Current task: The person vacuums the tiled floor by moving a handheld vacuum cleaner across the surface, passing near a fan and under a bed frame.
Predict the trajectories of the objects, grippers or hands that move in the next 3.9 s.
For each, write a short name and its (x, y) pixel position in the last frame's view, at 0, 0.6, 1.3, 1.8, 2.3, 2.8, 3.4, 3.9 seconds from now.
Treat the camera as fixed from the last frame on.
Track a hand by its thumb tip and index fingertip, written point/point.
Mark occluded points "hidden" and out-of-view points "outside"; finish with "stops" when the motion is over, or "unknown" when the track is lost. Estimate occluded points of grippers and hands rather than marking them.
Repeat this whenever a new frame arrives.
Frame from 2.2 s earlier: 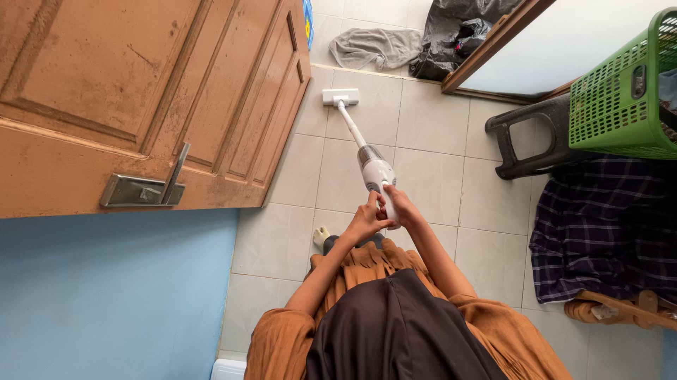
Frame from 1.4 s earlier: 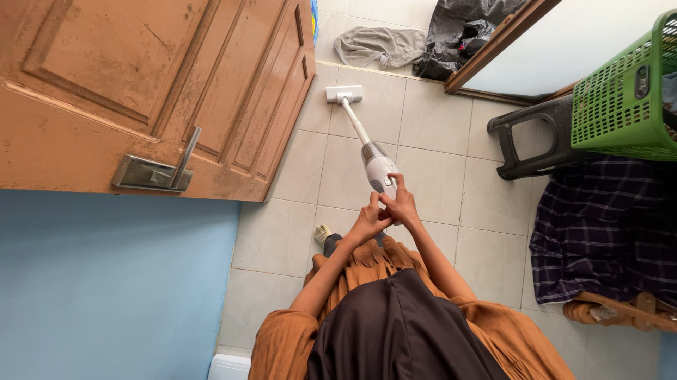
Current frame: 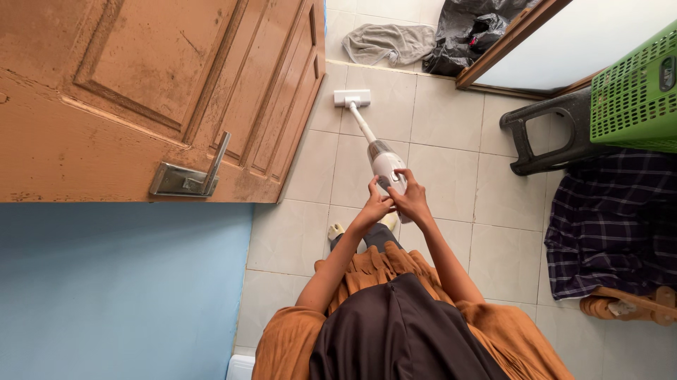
white stick vacuum cleaner: (380, 153) (371, 140) (376, 179) (377, 178) (386, 155) (384, 181) (384, 157) (382, 160)
left hand: (392, 200)/(376, 178) (384, 178)/(382, 162) (392, 223)/(396, 207) (394, 216)/(384, 196) (396, 192)/(382, 175) (391, 230)/(380, 217) (385, 191)/(375, 173) (396, 199)/(374, 171)
right hand: (390, 188)/(397, 171) (381, 166)/(395, 149) (394, 209)/(408, 190) (396, 206)/(395, 190) (395, 171)/(404, 172) (388, 201)/(394, 208) (389, 177)/(393, 176) (392, 197)/(389, 185)

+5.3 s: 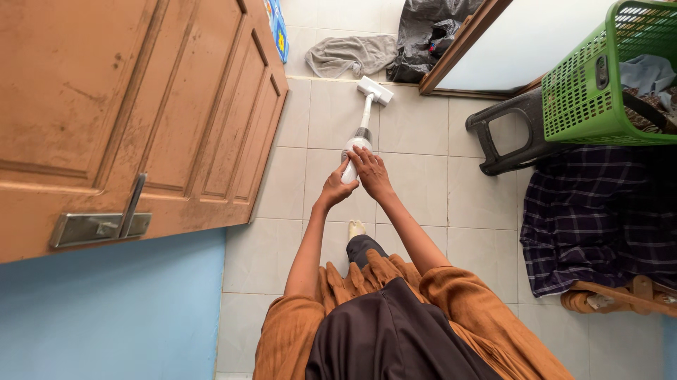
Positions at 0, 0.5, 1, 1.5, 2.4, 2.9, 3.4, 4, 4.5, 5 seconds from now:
white stick vacuum cleaner: (362, 137) (339, 187) (338, 207) (372, 141) (360, 160) (357, 207) (412, 164) (422, 148) (387, 195) (417, 195)
left hand: (355, 184)/(347, 158) (324, 245)/(318, 213) (323, 270)/(317, 236) (360, 189)/(358, 162) (338, 210)/(336, 187) (330, 263)/(331, 236) (392, 210)/(389, 185) (410, 195)/(400, 191) (369, 247)/(365, 237) (401, 245)/(400, 236)
right hand: (361, 167)/(350, 151) (331, 227)/(320, 208) (332, 250)/(321, 233) (365, 175)/(358, 157) (344, 198)/(337, 177) (339, 244)/(328, 225) (396, 196)/(388, 174) (416, 178)/(403, 165) (372, 227)/(363, 216) (406, 224)/(394, 210)

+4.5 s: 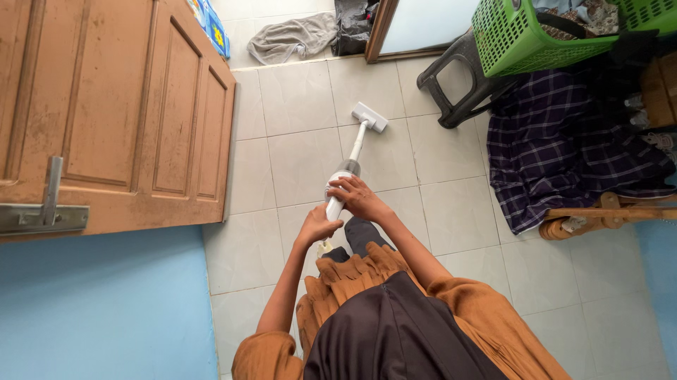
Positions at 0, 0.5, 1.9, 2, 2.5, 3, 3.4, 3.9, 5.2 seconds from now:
white stick vacuum cleaner: (349, 169) (377, 163) (388, 168) (386, 171) (404, 138) (420, 117) (417, 149) (399, 192) (448, 174)
left hand: (340, 222)/(335, 215) (370, 214)/(368, 206) (372, 219)/(370, 212) (367, 222)/(365, 215) (391, 183)/(387, 180) (416, 158)/(410, 158) (408, 194)/(402, 191) (382, 244)/(379, 237) (450, 218)/(448, 212)
right hand: (341, 204)/(330, 193) (374, 195)/(359, 182) (374, 208)/(363, 189) (372, 209)/(359, 190) (392, 171)/(383, 151) (415, 147)/(405, 129) (410, 181)/(398, 164) (384, 227)/(373, 210) (441, 197)/(446, 195)

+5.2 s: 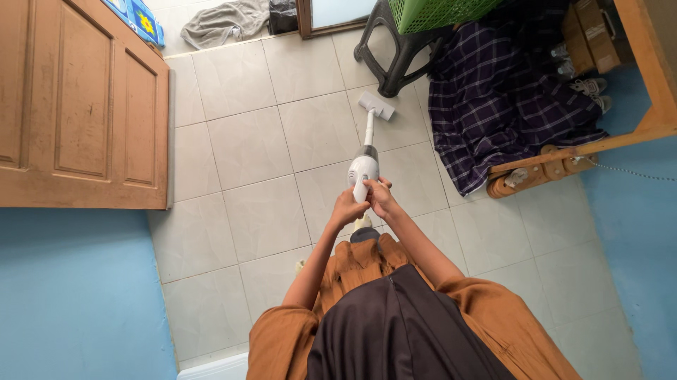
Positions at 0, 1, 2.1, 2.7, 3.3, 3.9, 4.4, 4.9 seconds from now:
white stick vacuum cleaner: (367, 156) (344, 164) (349, 128) (354, 174) (383, 141) (398, 119) (397, 156) (417, 203)
left hand: (367, 203)/(367, 197) (354, 213)/(347, 207) (349, 175)/(349, 176) (336, 229)/(335, 225) (370, 187)/(366, 187) (395, 164)/(391, 165) (394, 210)/(394, 206) (426, 263)/(419, 256)
right hand: (367, 181)/(377, 177) (348, 192)/(360, 188) (347, 156)/(356, 155) (340, 201)/(350, 197) (371, 166)/(383, 168) (394, 143)/(405, 144) (395, 186)/(404, 185) (429, 232)/(436, 222)

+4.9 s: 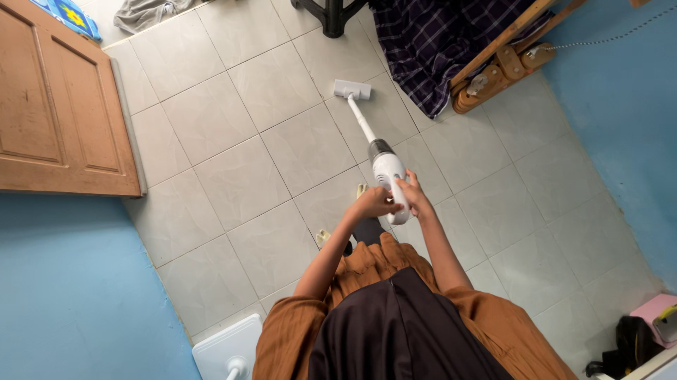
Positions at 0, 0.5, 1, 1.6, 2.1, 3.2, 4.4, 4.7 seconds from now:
white stick vacuum cleaner: (381, 152) (376, 120) (369, 112) (398, 181) (397, 187) (360, 153) (353, 204) (338, 200)
left hand: (399, 207)/(393, 203) (391, 147)/(393, 149) (390, 137)/(393, 138) (431, 213)/(438, 212) (435, 216)/(441, 211) (397, 173)/(402, 171) (398, 223)/(404, 225) (383, 212)/(388, 210)
right hand: (398, 178)/(404, 169) (387, 135)/(397, 122) (383, 127)/(390, 112) (423, 203)/(424, 181) (426, 208)/(424, 186) (386, 166)/(385, 148) (386, 214)/(382, 195) (369, 205)/(364, 189)

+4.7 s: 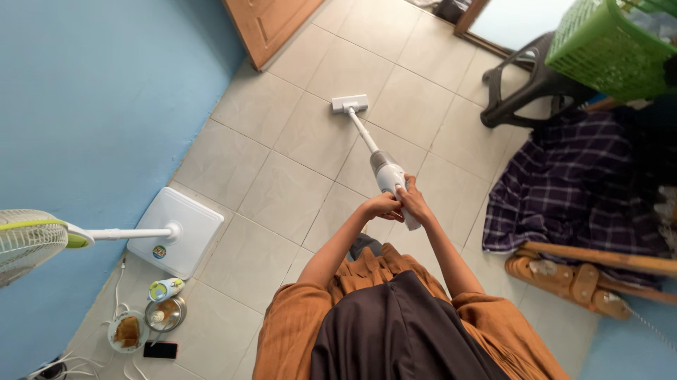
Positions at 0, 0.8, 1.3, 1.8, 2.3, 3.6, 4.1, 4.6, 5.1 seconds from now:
white stick vacuum cleaner: (382, 163) (374, 168) (356, 204) (320, 163) (302, 123) (277, 195) (254, 179) (245, 161) (251, 195)
left hand: (400, 204)/(404, 208) (395, 212)/(395, 210) (378, 239)/(377, 247) (339, 191)/(348, 192) (315, 143)/(325, 147) (284, 232)/(289, 237) (265, 215)/(273, 217) (257, 194)/(267, 198) (267, 233)/(273, 235)
right hand: (399, 187)/(407, 175) (388, 196)/(396, 178) (372, 237)/(380, 217) (335, 184)/(345, 168) (312, 138)/(324, 125) (287, 216)/(299, 203) (268, 200)/(280, 183) (260, 181)/(273, 166) (267, 215)/(280, 200)

